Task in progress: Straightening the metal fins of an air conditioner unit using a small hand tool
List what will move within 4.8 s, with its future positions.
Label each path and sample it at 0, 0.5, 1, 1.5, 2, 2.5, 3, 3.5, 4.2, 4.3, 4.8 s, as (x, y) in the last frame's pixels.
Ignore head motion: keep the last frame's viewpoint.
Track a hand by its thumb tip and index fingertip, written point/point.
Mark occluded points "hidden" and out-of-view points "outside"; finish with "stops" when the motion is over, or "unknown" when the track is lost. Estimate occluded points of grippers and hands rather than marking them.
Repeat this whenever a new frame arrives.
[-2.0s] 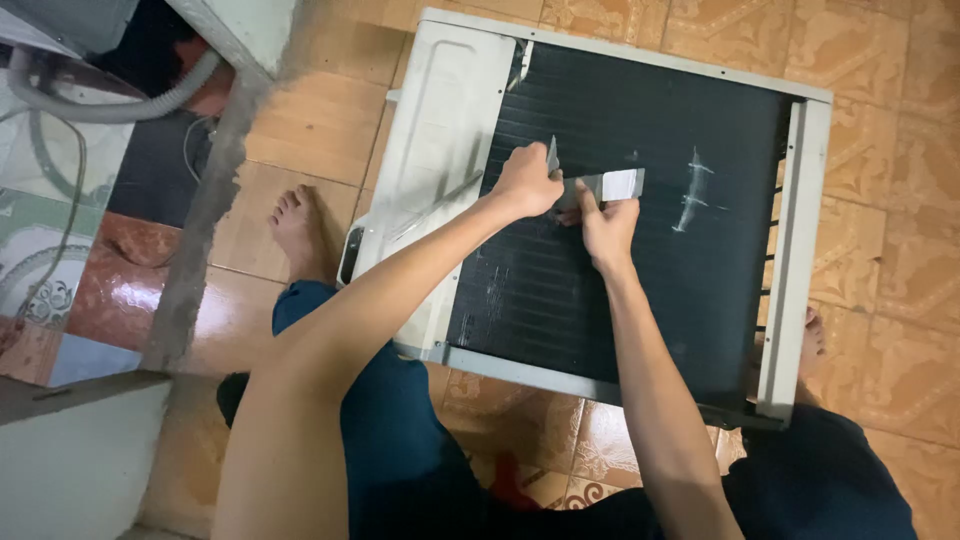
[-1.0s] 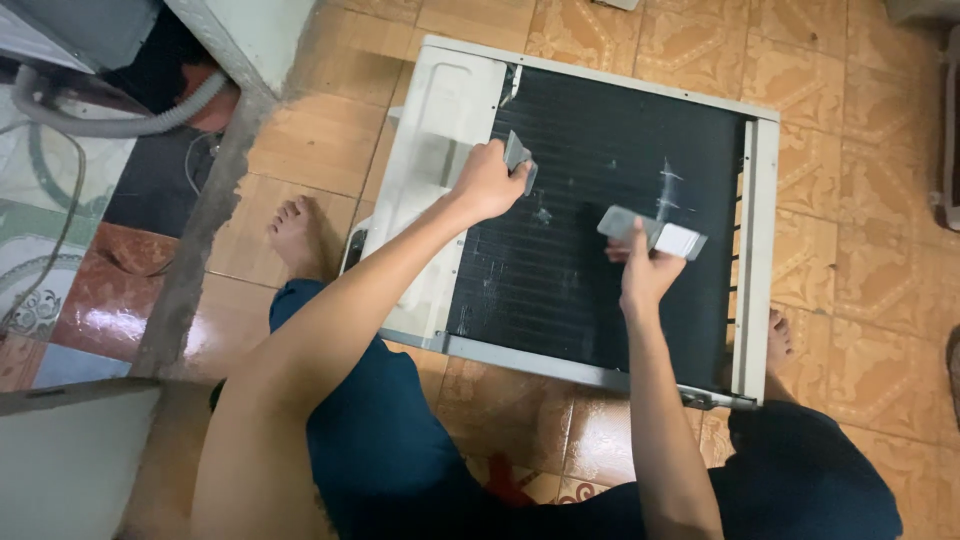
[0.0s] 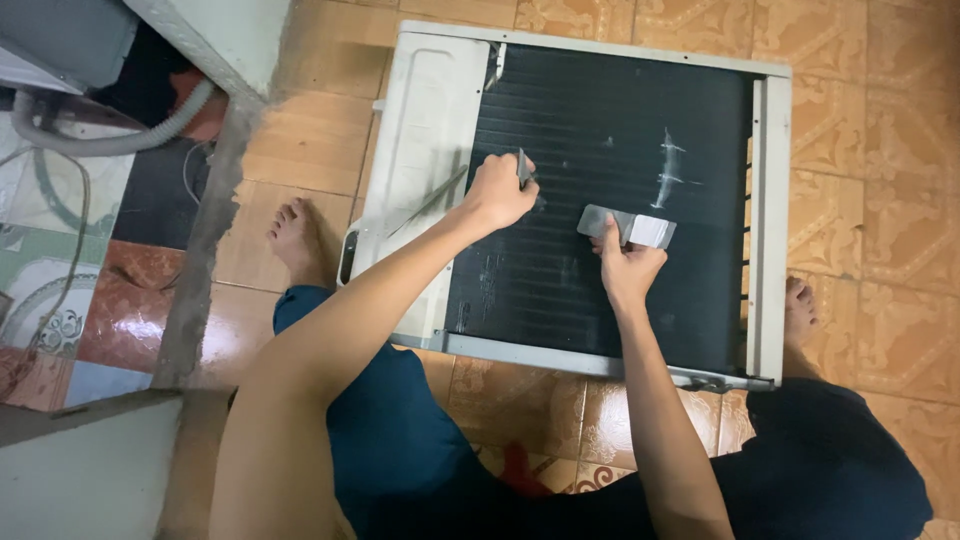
small gray metal blade: (523, 166) (534, 166) (527, 154) (526, 157) (526, 157) (542, 143) (486, 106) (445, 110) (430, 110) (431, 113) (474, 148)
metal blade with white label: (627, 226) (625, 223) (598, 166) (584, 161) (582, 158) (565, 126) (561, 129) (551, 134) (554, 155) (549, 154) (588, 167)
left hand: (529, 181)/(529, 175) (536, 181)/(534, 179) (531, 156)/(528, 186) (528, 158)/(524, 186) (528, 161)/(522, 188) (541, 140)/(536, 169) (500, 111)/(496, 146) (454, 111)/(449, 131) (438, 111)/(436, 138) (437, 113)/(437, 139) (493, 146)/(476, 168)
right hand: (608, 218)/(600, 239) (607, 213)/(601, 234) (585, 159)/(578, 175) (556, 155)/(557, 194) (558, 153)/(555, 191) (544, 150)/(564, 150) (555, 137)/(548, 141) (551, 147)/(543, 158) (540, 166)/(537, 167) (537, 171)/(535, 177) (578, 167)/(564, 155)

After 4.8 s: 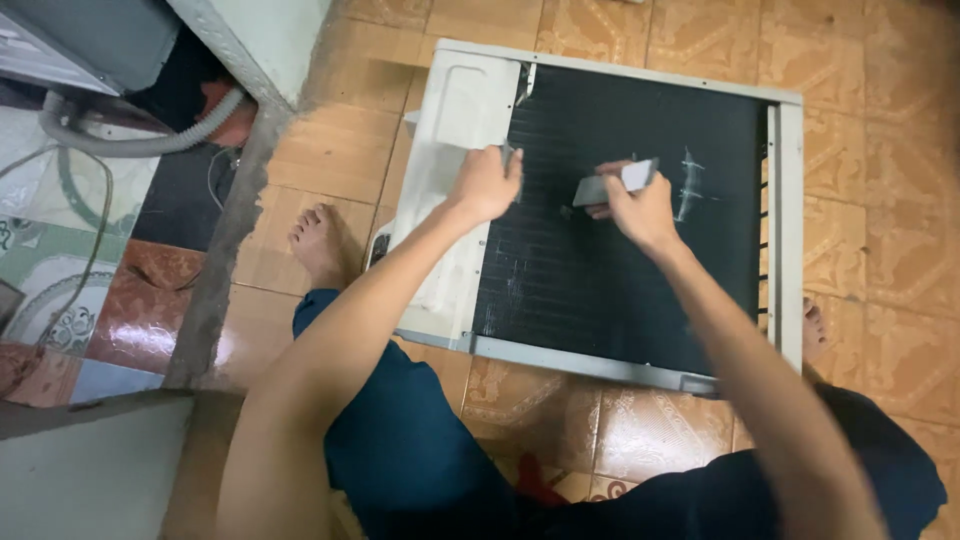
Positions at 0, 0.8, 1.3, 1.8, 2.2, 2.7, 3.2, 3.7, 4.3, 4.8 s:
small gray metal blade: (509, 160) (551, 187) (554, 187) (555, 189) (571, 190) (559, 183) stops
metal blade with white label: (617, 181) (635, 234) (621, 233) (618, 234) (608, 221) (603, 216) (605, 214) (605, 215) (603, 210) (600, 206)
left hand: (528, 159)/(508, 180) (557, 179)/(550, 210) (559, 177)/(554, 204) (560, 181)/(557, 207) (574, 185)/(568, 212) (562, 175)/(558, 203) (562, 177)/(556, 198) (564, 178)/(558, 202) (563, 186)/(556, 209) (559, 187)/(556, 210)
right hand: (608, 181)/(593, 170) (597, 262)/(614, 226) (587, 258)/(602, 221) (584, 259)/(598, 223) (571, 246)/(582, 211) (574, 237)/(584, 204) (575, 238)/(584, 202) (575, 241)/(581, 204) (571, 236)/(579, 202) (570, 234)/(579, 199)

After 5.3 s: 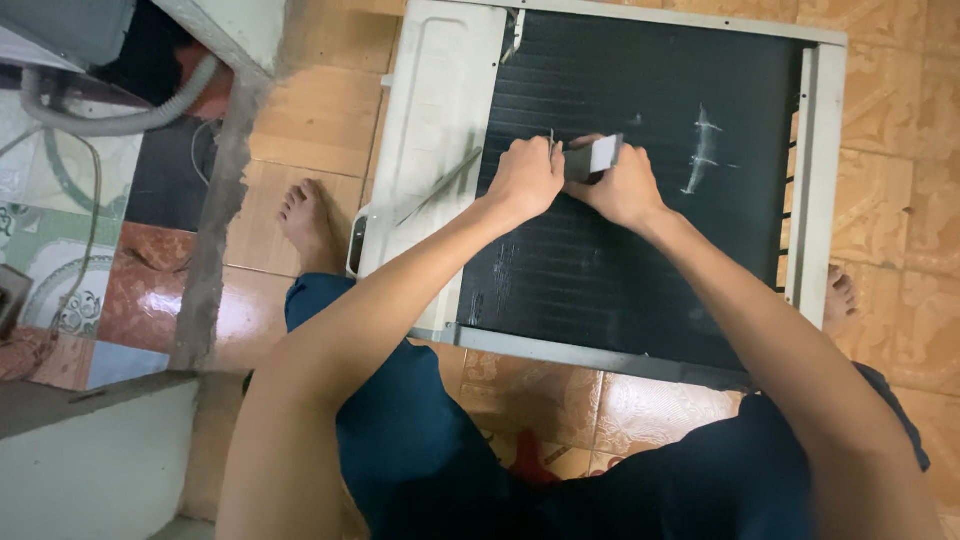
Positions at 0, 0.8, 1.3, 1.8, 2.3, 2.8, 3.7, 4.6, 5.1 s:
metal blade with white label: (594, 158) (572, 141) (573, 147) (580, 156) (588, 155) (637, 158) (638, 184) (605, 179) (606, 174)
right hand: (563, 184)/(571, 146) (557, 172)/(561, 158) (556, 167)/(567, 172) (561, 170)/(566, 188) (558, 170)/(560, 181) (627, 149)/(617, 136) (609, 183)/(622, 161) (568, 193)/(573, 165) (566, 182)/(574, 155)

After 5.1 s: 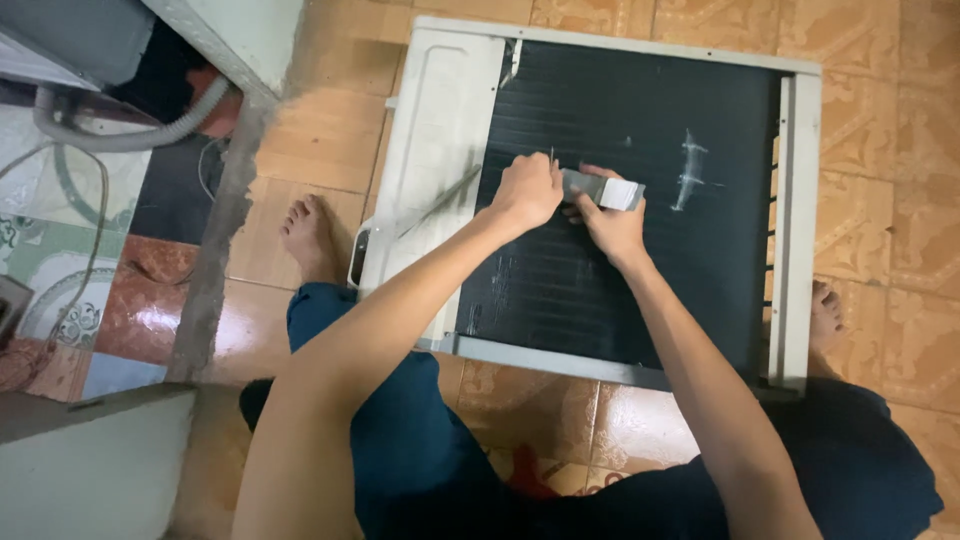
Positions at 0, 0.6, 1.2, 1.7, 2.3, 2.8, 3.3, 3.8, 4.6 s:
metal blade with white label: (603, 191) (601, 187) (584, 177) (575, 169) (598, 182) (642, 189) (638, 194) (628, 192) (597, 184)
right hand: (565, 198)/(572, 173) (569, 186)/(578, 165) (560, 176)/(563, 164) (549, 180)/(555, 182) (556, 195)/(550, 183) (633, 173)/(629, 165) (614, 181)/(615, 170) (603, 192)/(602, 170) (570, 182)/(570, 164)

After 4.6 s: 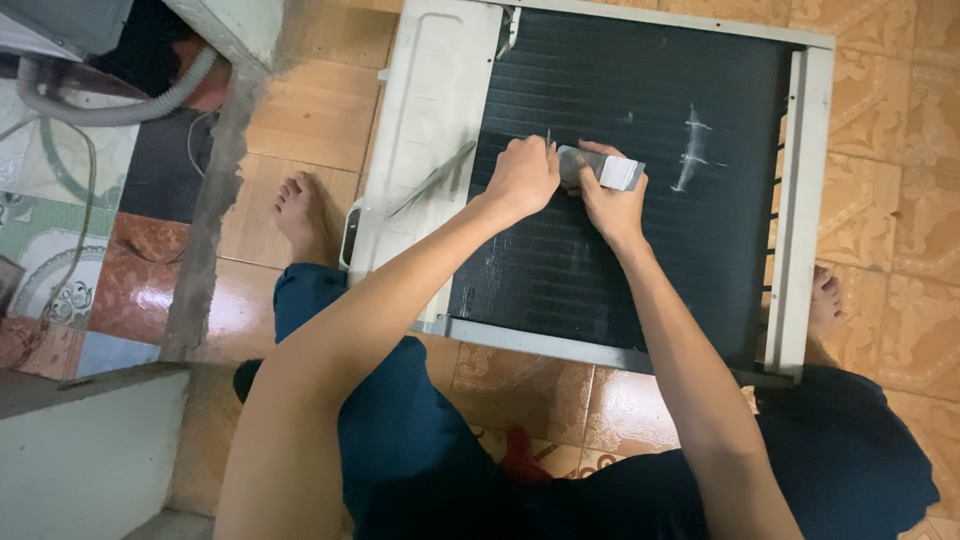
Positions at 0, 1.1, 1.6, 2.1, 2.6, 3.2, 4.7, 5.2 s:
metal blade with white label: (602, 170) (577, 144) (569, 143) (580, 154) (616, 156) (595, 169) (581, 153) (581, 158)
right hand: (573, 167)/(573, 148) (555, 152)/(558, 140) (546, 161)/(552, 150) (555, 170)/(554, 167) (591, 162)/(580, 145) (577, 173)/(572, 154) (556, 174)/(560, 168) (549, 173)/(566, 171)

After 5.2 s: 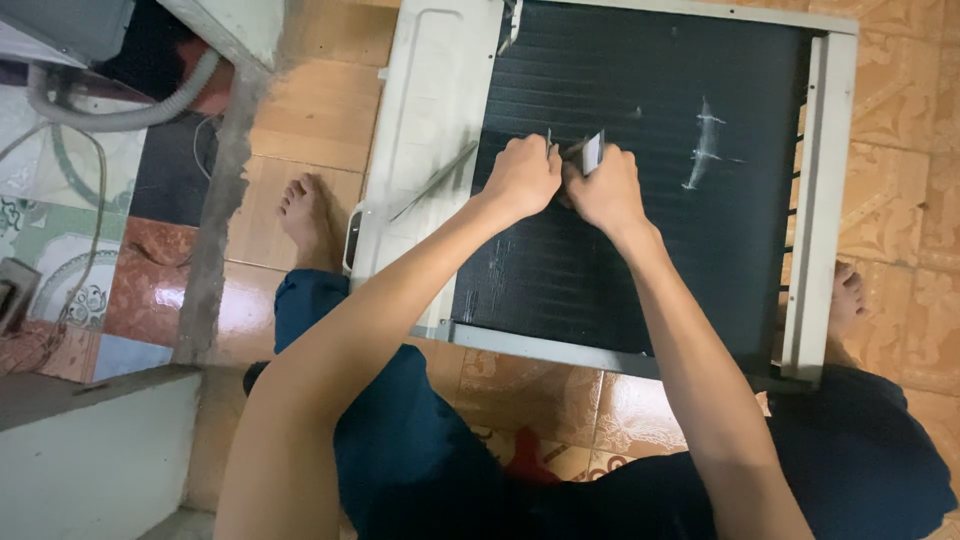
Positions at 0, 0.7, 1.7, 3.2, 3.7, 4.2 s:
metal blade with white label: (588, 153) (576, 147) (614, 161) (567, 143) (593, 158) (625, 177)
right hand: (555, 170)/(573, 166) (554, 162)/(560, 152) (592, 157)/(583, 141) (553, 156)/(553, 155) (565, 170)/(553, 160) (605, 170)/(603, 156)

